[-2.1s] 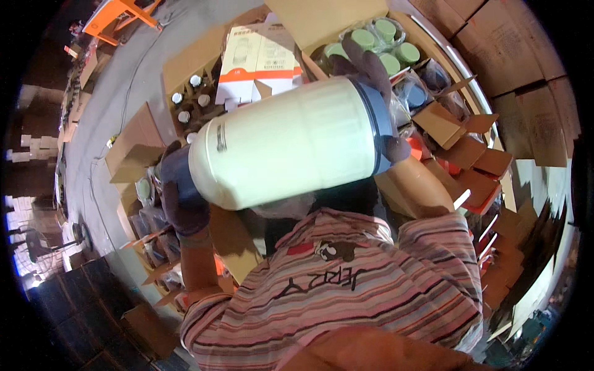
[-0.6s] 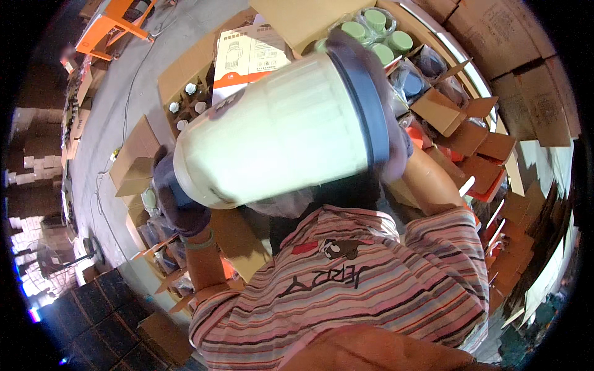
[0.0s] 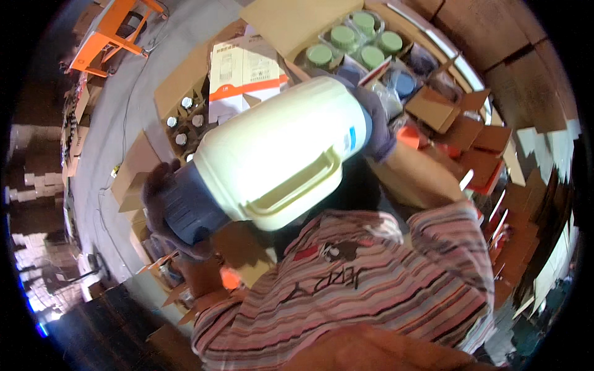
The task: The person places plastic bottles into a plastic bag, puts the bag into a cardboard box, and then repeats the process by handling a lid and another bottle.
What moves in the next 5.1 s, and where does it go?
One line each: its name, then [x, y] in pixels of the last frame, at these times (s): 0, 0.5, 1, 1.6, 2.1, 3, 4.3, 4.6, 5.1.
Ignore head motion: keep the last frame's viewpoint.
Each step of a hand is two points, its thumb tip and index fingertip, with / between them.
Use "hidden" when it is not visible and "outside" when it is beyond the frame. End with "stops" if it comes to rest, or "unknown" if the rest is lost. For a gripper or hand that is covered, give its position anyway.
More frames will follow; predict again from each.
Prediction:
cream thermos with blue cap and base: [271, 158] [262, 141] [251, 158] [258, 144] [248, 155] [214, 179] [261, 199] [263, 205] [265, 209]
clear plastic bag: [284, 214] [284, 214] [284, 214] [284, 214] [284, 214] [344, 142] [281, 142] [288, 153] [261, 157]
left hand: [161, 212]/[159, 164] [175, 180]/[176, 157] [203, 188]/[205, 170] [132, 219]/[151, 179] [156, 227]/[146, 194] [173, 253]/[180, 232] [206, 257]/[212, 235] [240, 245]/[230, 239] [228, 262]/[227, 244]
right hand: [350, 98]/[320, 80] [332, 120]/[309, 71] [296, 136]/[285, 113] [325, 125]/[312, 91] [311, 110]/[297, 95] [387, 131]/[379, 124] [318, 163]/[306, 163] [328, 168]/[323, 139] [287, 148]/[286, 141]

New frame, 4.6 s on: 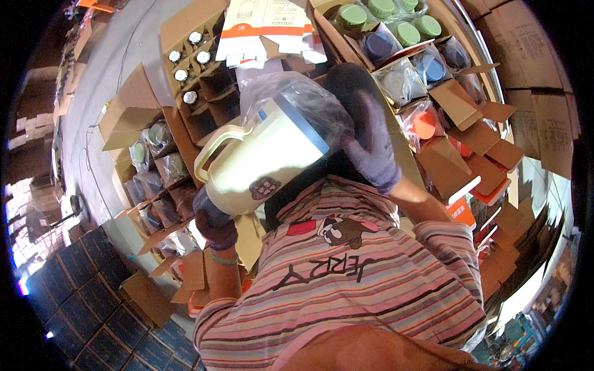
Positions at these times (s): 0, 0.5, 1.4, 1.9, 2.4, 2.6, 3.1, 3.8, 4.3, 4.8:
cream thermos with blue cap and base: [262, 156] [263, 160] [280, 134] [310, 154] stops
clear plastic bag: [306, 104] [278, 101] [301, 105] [318, 143] [319, 137] stops
white and orange product box: [267, 23] [267, 23] [267, 23] [267, 23] [258, 24] [245, 20] [202, 36] [239, 53] [263, 36] [290, 35]
left hand: [231, 197]/[221, 188] [214, 214]/[216, 193] [272, 182]/[232, 158] [283, 160]/[282, 129] [220, 62]/[207, 66] [194, 57]/[196, 56] [128, 79]/[134, 72] [132, 48]/[117, 48] [271, 107]/[273, 76] [271, 47]/[275, 5]
right hand: [347, 131]/[350, 99] [312, 97]/[312, 90] [337, 111]/[338, 106] [352, 174]/[347, 163] [356, 118]/[353, 104] [331, 86]/[328, 56] [313, 80]/[279, 23] [320, 20]/[322, 1] outside [306, 6]/outside

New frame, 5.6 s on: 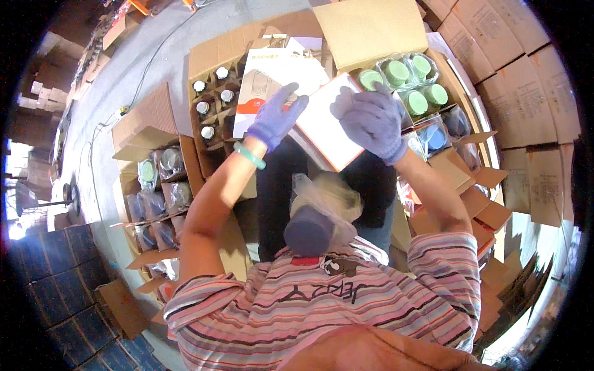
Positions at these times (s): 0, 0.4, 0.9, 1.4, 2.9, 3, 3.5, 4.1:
cream thermos with blue cap and base: [320, 214] [320, 214] [320, 214] [320, 214] [311, 51] [302, 68] [282, 84] [366, 73]
clear plastic bag: [328, 199] [328, 199] [328, 199] [328, 199] [327, 53] [318, 75] [277, 101] [368, 90]
white and orange product box: [332, 121] [343, 129] [343, 71] [347, 92] [299, 101] [305, 105] [309, 122] [359, 109]
left hand: [301, 101]/[296, 91] [285, 125]/[292, 102] [297, 102]/[272, 50] [329, 126]/[344, 89] [321, 127]/[308, 118] [326, 131]/[312, 121] [312, 134]/[306, 122] [351, 77]/[372, 61]
right hand: [352, 119]/[353, 117] [403, 116]/[388, 99] [365, 101]/[379, 75] [357, 94]/[376, 73] [352, 59]/[357, 53] [337, 90]/[347, 76] [297, 97]/[284, 62] [409, 78]/[399, 69]

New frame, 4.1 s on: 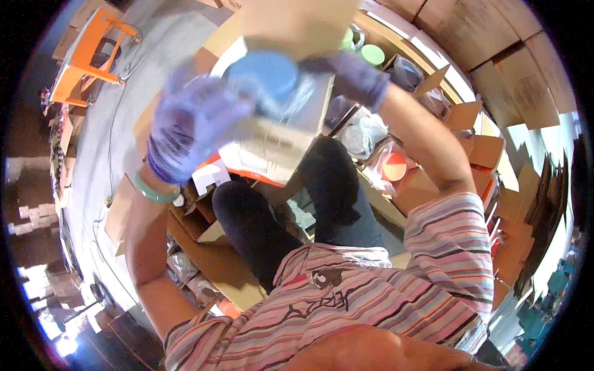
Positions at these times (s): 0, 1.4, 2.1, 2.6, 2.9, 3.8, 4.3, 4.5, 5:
cream thermos with blue cap and base: [267, 93] [472, 85] [419, 54] [371, 35] [367, 53] [341, 75] [347, 81] stops
white and orange product box: [277, 134] [425, 83] [383, 67] [360, 60] [364, 69] [351, 72] [359, 79] stops
pale green thermos with green cap: hidden [347, 37] [203, 141] [187, 147] [186, 164] [177, 244] [250, 220] [254, 228] [249, 203]
clear plastic bag: hidden [312, 19] [180, 138] [167, 162] [169, 171] [175, 234] [235, 215] [249, 233] [257, 217]
left hand: [239, 120]/[245, 95] outside [137, 129]/[141, 125] [138, 180]/[129, 173] [124, 189]/[132, 183] [138, 229]/[141, 220] [200, 255]/[189, 248] [238, 252]/[213, 244] [283, 256]/[267, 245]
right hand: [319, 67]/[306, 62] [451, 124]/[462, 115] [414, 85]/[412, 88] [383, 46]/[396, 23] [376, 61]/[381, 45] [380, 69]/[380, 54] [293, 241]/[269, 204] [277, 237]/[261, 206] [301, 200]/[297, 175]

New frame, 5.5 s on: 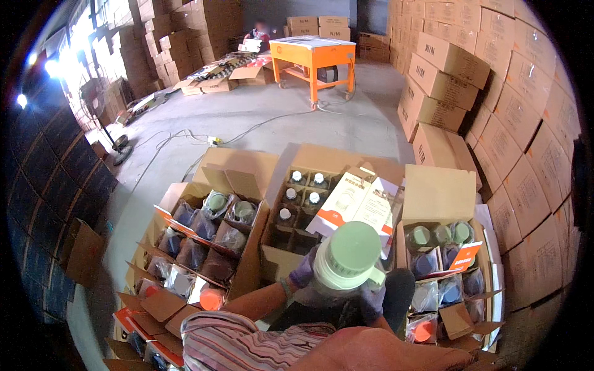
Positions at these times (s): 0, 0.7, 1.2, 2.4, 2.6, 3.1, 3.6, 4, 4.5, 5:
pale green thermos with green cap: [345, 266] [353, 268] [326, 238] [361, 291] [323, 307] [365, 324] stops
clear plastic bag: [334, 292] [381, 267] [362, 288] [349, 323] hidden hidden hidden hidden hidden hidden
round green screw-on thermos base: hidden hidden [375, 231] [396, 302] [346, 326] [377, 275] [389, 268] [392, 269] [400, 268] [391, 268]
left hand: [322, 253]/[329, 245] [316, 272]/[315, 240] [281, 249]/[276, 227] [336, 270]/[343, 258] [337, 266]/[346, 265] [351, 269]/[368, 259] [354, 284]/[371, 275] [362, 294]/[377, 274] [365, 314]/[372, 290] [355, 317]/[362, 291]
right hand: [361, 285]/[370, 268] [365, 288]/[375, 281] [361, 304]/[362, 302] [380, 313]/[410, 273] [359, 338]/[367, 300] [377, 306]/[402, 242] [377, 299]/[402, 242] [397, 279]/[400, 245] [403, 264]/[395, 255] [381, 271]/[390, 245]

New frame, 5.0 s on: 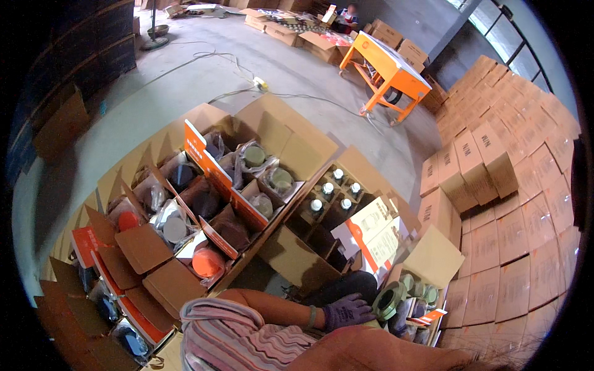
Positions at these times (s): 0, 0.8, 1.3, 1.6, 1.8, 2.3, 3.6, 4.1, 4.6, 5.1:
pale green thermos with green cap: [356, 340] [356, 340] [356, 340] [356, 340] [356, 340] [351, 348] [325, 336] [314, 333] [291, 305] [320, 305]
round green screw-on thermos base: [389, 301] [366, 313] [367, 310] [362, 306] [376, 310] hidden [376, 311] [376, 311] [379, 309] [395, 326]
silver glass thermos liner: [316, 206] [315, 208] [319, 207] [359, 204] [384, 233] [411, 317] hidden hidden [316, 310] hidden
left hand: [361, 334]/[375, 314] [318, 218]/[319, 203] [315, 210]/[314, 194] [334, 184]/[327, 176] [341, 205]/[344, 215] [339, 338]/[368, 308] [312, 316]/[316, 293] [299, 307]/[300, 296] [271, 281]/[279, 284] [305, 275]/[310, 281]
right hand: [397, 303]/[405, 284] [370, 317]/[382, 296] [372, 314]/[384, 295] [370, 313]/[383, 293] [391, 308]/[406, 285] [426, 333]/[423, 312] [354, 365]/[359, 351] [362, 361]/[359, 350] [371, 327]/[385, 289] [381, 349]/[408, 307]

